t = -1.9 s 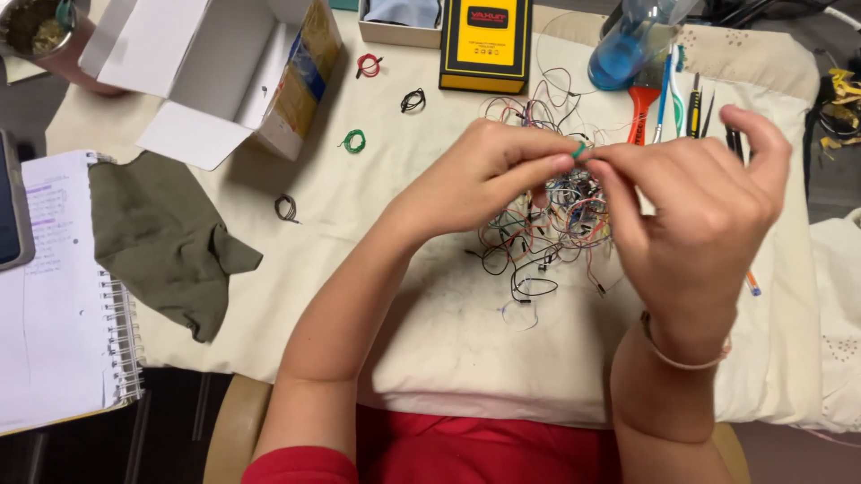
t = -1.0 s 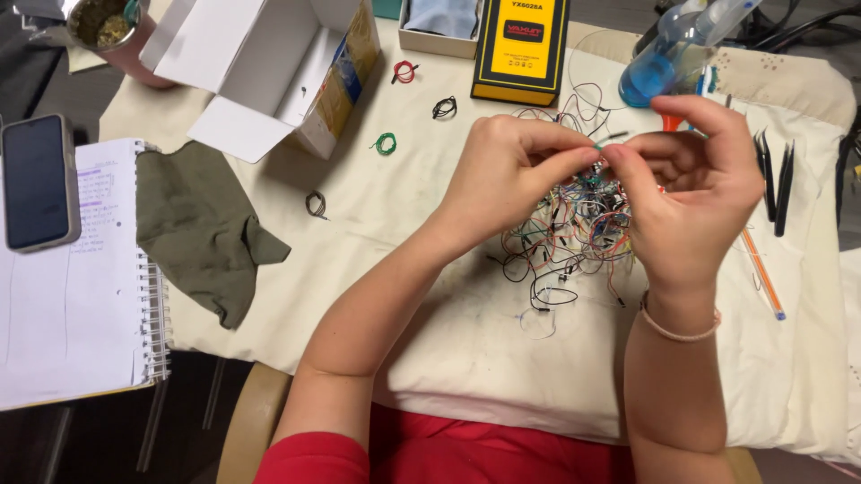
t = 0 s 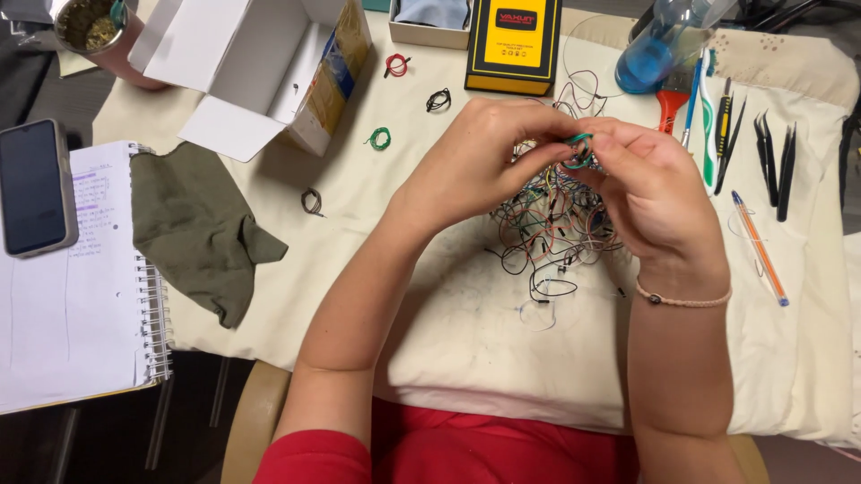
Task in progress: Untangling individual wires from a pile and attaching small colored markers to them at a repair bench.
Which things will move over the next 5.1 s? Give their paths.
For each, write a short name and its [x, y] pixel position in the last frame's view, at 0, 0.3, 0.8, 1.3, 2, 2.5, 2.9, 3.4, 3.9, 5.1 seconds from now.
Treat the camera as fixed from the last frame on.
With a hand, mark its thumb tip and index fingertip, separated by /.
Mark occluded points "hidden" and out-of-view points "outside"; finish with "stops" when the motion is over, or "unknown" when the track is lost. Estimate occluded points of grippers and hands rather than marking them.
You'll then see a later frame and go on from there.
green jumper wire: [580, 144] [590, 136] [599, 145] [587, 117] [601, 122] [596, 118] [579, 127] [404, 127] [395, 148] [396, 144]
tangled pile of colored wires: [560, 212] [560, 212] [560, 212] [560, 212] [560, 212] [560, 212] [560, 212] [560, 212] [560, 212] [589, 202]
left hand: [574, 150]/[584, 134] [581, 135]/[592, 120] [586, 138]/[590, 138] [577, 126]/[578, 122] [585, 121]/[590, 118] [584, 126]/[589, 118] [565, 125]/[565, 117] [394, 125]/[402, 126] [393, 143]/[392, 101] [600, 146]/[622, 122]
right hand: [594, 138]/[576, 130] [595, 126]/[577, 120] [608, 132]/[618, 126] [600, 120]/[596, 101] [607, 129]/[636, 97] [606, 116]/[607, 105] [605, 120]/[593, 109] [749, 86]/[738, 52] [610, 146]/[610, 138] [670, 103]/[673, 107]

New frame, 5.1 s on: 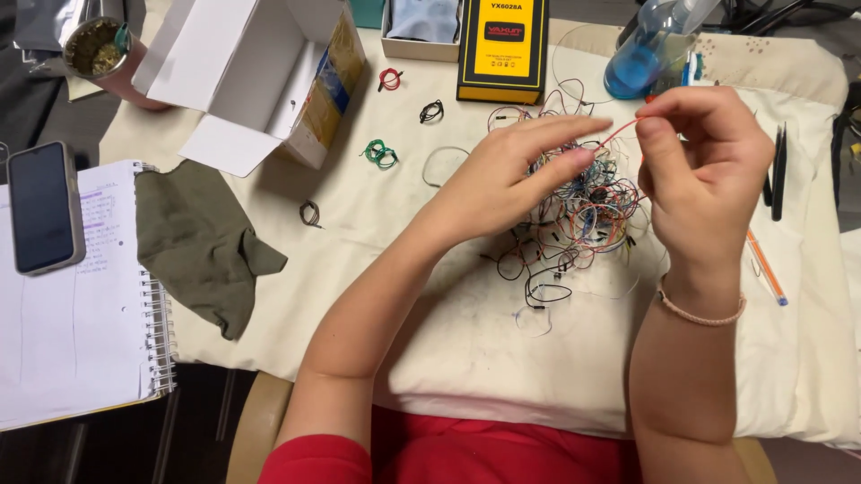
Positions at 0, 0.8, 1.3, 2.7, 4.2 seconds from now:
red jumper wire: [619, 132] [551, 111] [576, 156] [580, 158] [563, 139]
tangled pile of colored wires: [572, 208] [544, 207] stops
left hand: [583, 154]/[604, 130] [557, 119]/[578, 99] [569, 172]/[593, 180] [574, 181]/[587, 178] [554, 127]/[559, 130]
right hand: [649, 110]/[653, 114] [570, 170]/[570, 167] [599, 138]/[582, 136] [585, 153]/[578, 147] [554, 164]/[579, 110]

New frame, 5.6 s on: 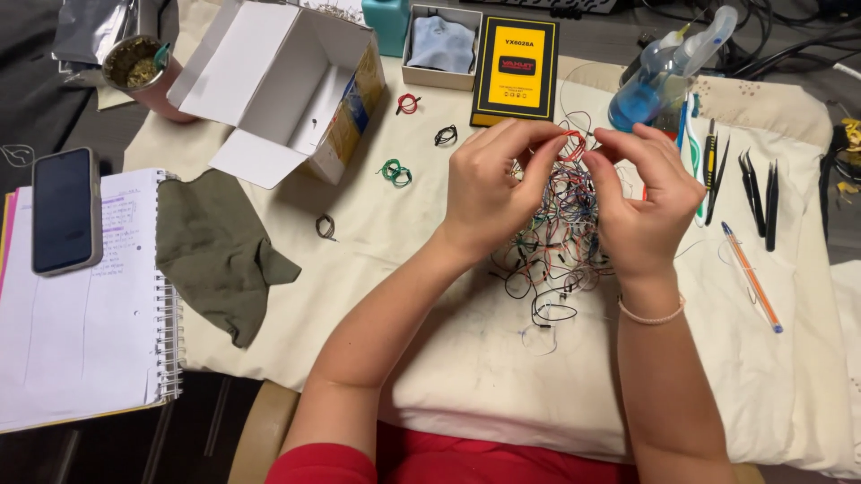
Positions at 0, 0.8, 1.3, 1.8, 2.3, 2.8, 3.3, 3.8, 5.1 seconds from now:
red jumper wire: [572, 147] [581, 154] [599, 148] [579, 142] [473, 95] [407, 115] [413, 107] stops
gray jumper wire: hidden hidden hidden hidden hidden hidden hidden [617, 146] [684, 128]
left hand: [562, 135]/[567, 132] [568, 138]/[571, 137] [582, 152]/[589, 147] [565, 132]/[571, 133] [464, 91]/[467, 91] [396, 117]/[406, 126] [404, 102]/[404, 113] [517, 121]/[520, 85] [562, 155]/[563, 164]
right hand: [582, 149]/[597, 133] [596, 157]/[599, 131] [616, 154]/[625, 125] [598, 149]/[599, 140] [581, 164]/[574, 139] [582, 165]/[572, 151] [588, 169]/[589, 144] [626, 137]/[621, 135] [838, 129]/[830, 128]

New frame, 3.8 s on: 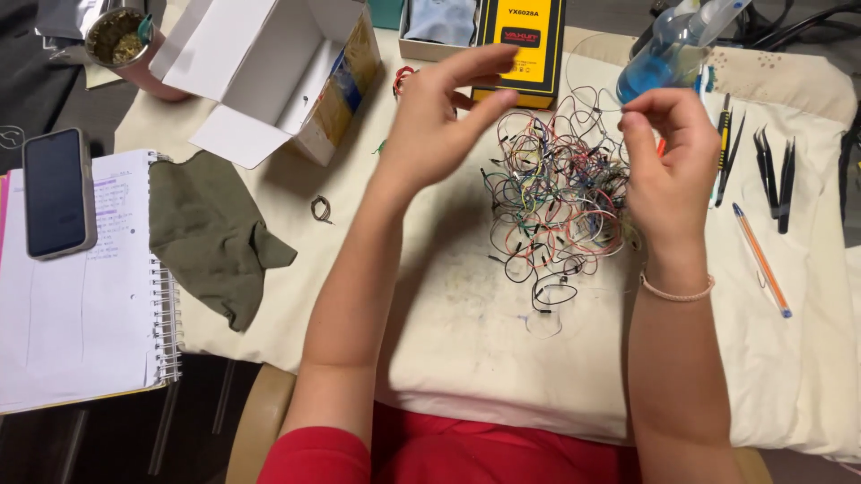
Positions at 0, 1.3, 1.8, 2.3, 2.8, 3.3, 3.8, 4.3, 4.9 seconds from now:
gray jumper wire: [622, 124] [694, 104] [606, 111] [538, 124] [497, 100] [576, 111] [610, 180] [621, 149] [627, 172]
left hand: [515, 97]/[519, 58] [564, 134]/[565, 143] [574, 118]/[580, 123] [486, 89]/[504, 97] [394, 73]/[408, 74] [539, 95]/[552, 96] [592, 178]/[589, 167] [594, 178]/[608, 190] [585, 180]/[599, 205]
right hand: [632, 114]/[627, 111] outside/[853, 102] [611, 144]/[608, 102] [582, 142]/[576, 154] [618, 117]/[614, 114] [599, 149]/[623, 133] [590, 165]/[572, 120] [649, 122]/[634, 126] [651, 143]/[654, 145]

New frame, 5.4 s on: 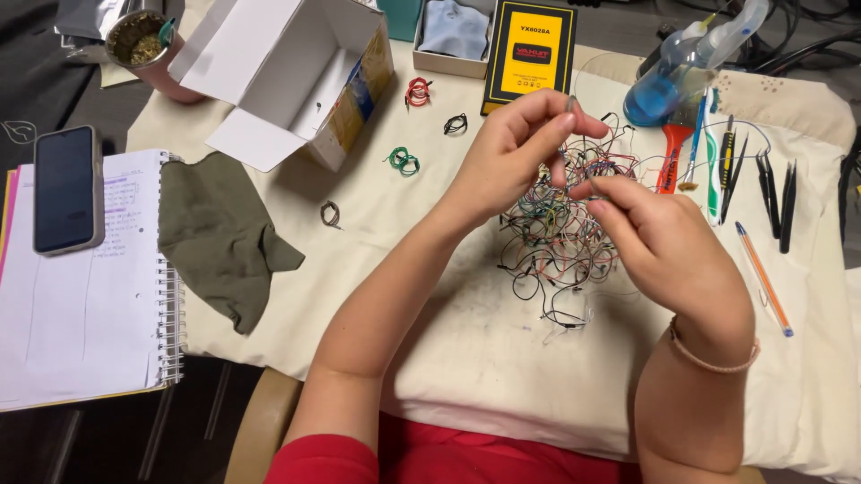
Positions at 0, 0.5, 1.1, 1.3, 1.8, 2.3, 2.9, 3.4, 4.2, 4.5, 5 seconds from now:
gray jumper wire: [566, 168] [567, 154] [621, 183] [606, 182] [584, 156] [595, 191] [612, 169] [605, 157] stops
left hand: [574, 119]/[582, 131] [565, 107]/[580, 118] [610, 203]/[616, 226] [605, 211]/[624, 222] [582, 159]/[599, 154] [590, 214]/[607, 224] [611, 179]/[612, 188] [611, 162]/[583, 149] [591, 167]/[597, 152] [595, 167]/[598, 152] [595, 157]/[596, 151]
right hand: [598, 203]/[574, 198] [564, 222]/[556, 217] [649, 157]/[642, 163] [626, 150]/[614, 151] [602, 179]/[585, 173] [603, 182]/[595, 170] [617, 163]/[613, 160] [618, 157]/[614, 150] [620, 160]/[611, 142] [615, 159]/[618, 143] [623, 171]/[653, 120]

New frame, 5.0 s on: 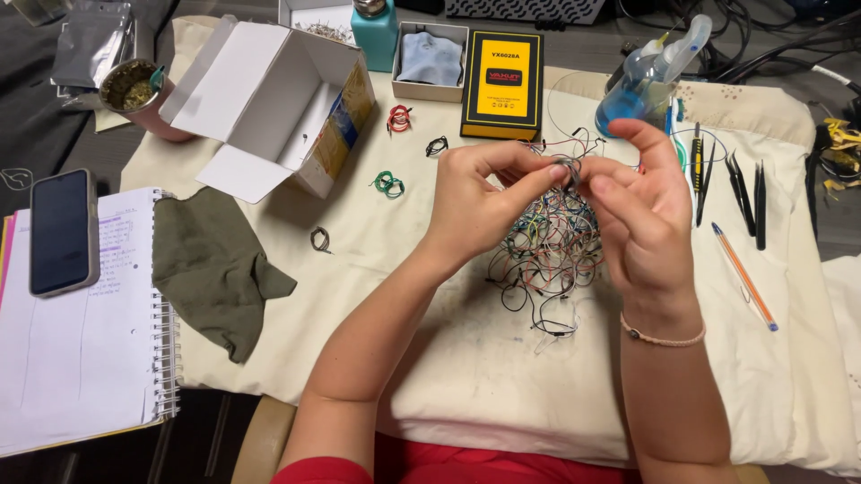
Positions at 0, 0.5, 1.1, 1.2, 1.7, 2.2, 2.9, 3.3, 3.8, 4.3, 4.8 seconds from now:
gray jumper wire: [566, 169] [566, 164] [586, 169] [581, 164] [575, 166] [572, 164] [401, 192] [333, 220] [328, 226] stops
left hand: [560, 171]/[560, 166] [555, 165]/[558, 164] [570, 174]/[576, 161] [568, 170]/[572, 156] [560, 161]/[572, 151] [553, 167]/[562, 159] [398, 195]/[394, 191] [322, 222]/[327, 222] [294, 230]/[308, 224] [420, 193]/[424, 195] [579, 172]/[570, 160]
right hand: [588, 183]/[612, 134] [573, 175]/[580, 164] [615, 152]/[623, 146] [608, 155]/[594, 146] [590, 173]/[577, 171] [583, 164]/[589, 159] [586, 171]/[575, 150] [592, 176]/[578, 159] [625, 159]/[616, 138] [596, 187]/[599, 157] [593, 167]/[595, 165]

